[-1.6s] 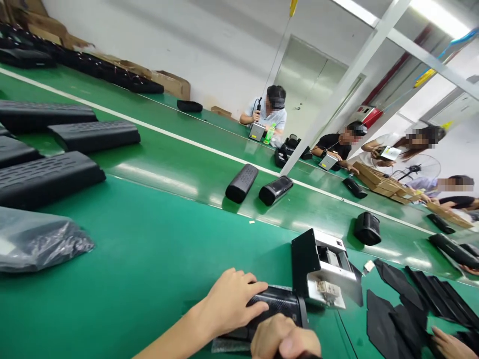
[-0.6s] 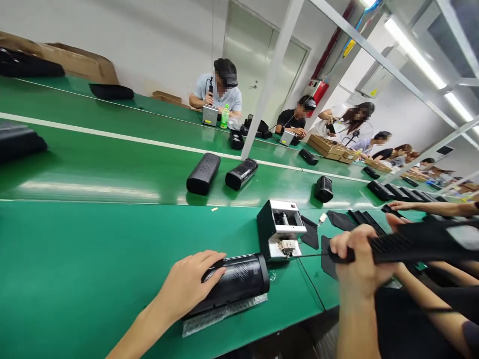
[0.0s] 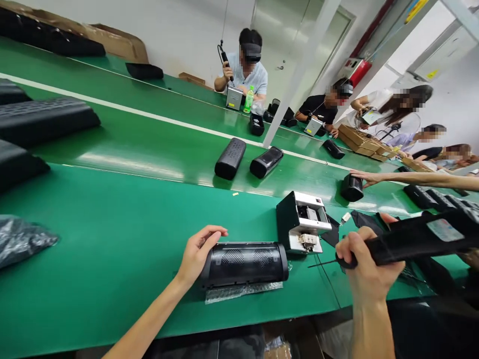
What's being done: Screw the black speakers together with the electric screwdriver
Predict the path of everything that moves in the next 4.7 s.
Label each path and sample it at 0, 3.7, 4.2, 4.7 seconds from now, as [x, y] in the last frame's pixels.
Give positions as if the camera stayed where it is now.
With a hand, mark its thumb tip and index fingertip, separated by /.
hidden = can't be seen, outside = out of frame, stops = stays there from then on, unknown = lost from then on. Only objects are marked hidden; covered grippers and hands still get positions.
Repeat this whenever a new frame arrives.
black electric screwdriver: [412, 239] hidden hidden [434, 227]
black oblong speaker: [231, 159] [231, 159] [240, 163] [213, 259]
left hand: [220, 232]/[224, 236] [250, 156]/[240, 153] [265, 171]/[258, 150] [222, 282]/[250, 265]

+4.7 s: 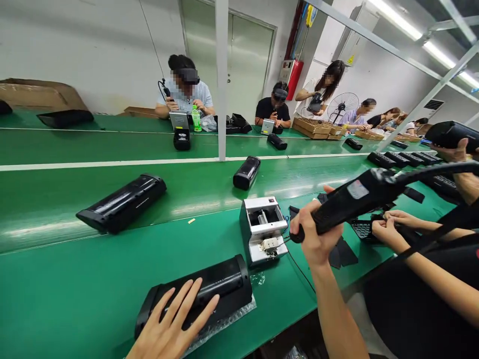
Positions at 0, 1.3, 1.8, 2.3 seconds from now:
black electric screwdriver: [348, 202] hidden hidden [341, 220]
black oblong speaker: [196, 301] [209, 324] [208, 330] [205, 324]
left hand: [190, 335]/[215, 302] outside/[241, 296] outside/[242, 299] [204, 356]/[238, 297]

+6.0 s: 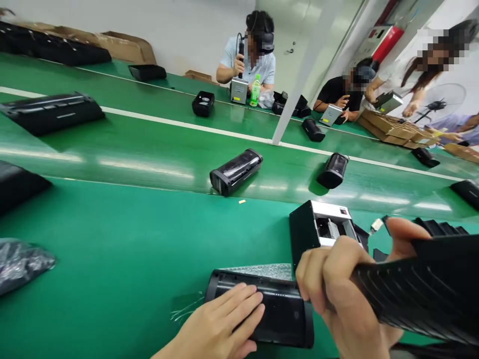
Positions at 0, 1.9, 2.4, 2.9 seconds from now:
black oblong speaker: [258, 309] [230, 290] [246, 297] [260, 303]
left hand: [259, 334]/[264, 309] [259, 309]/[269, 299] unknown

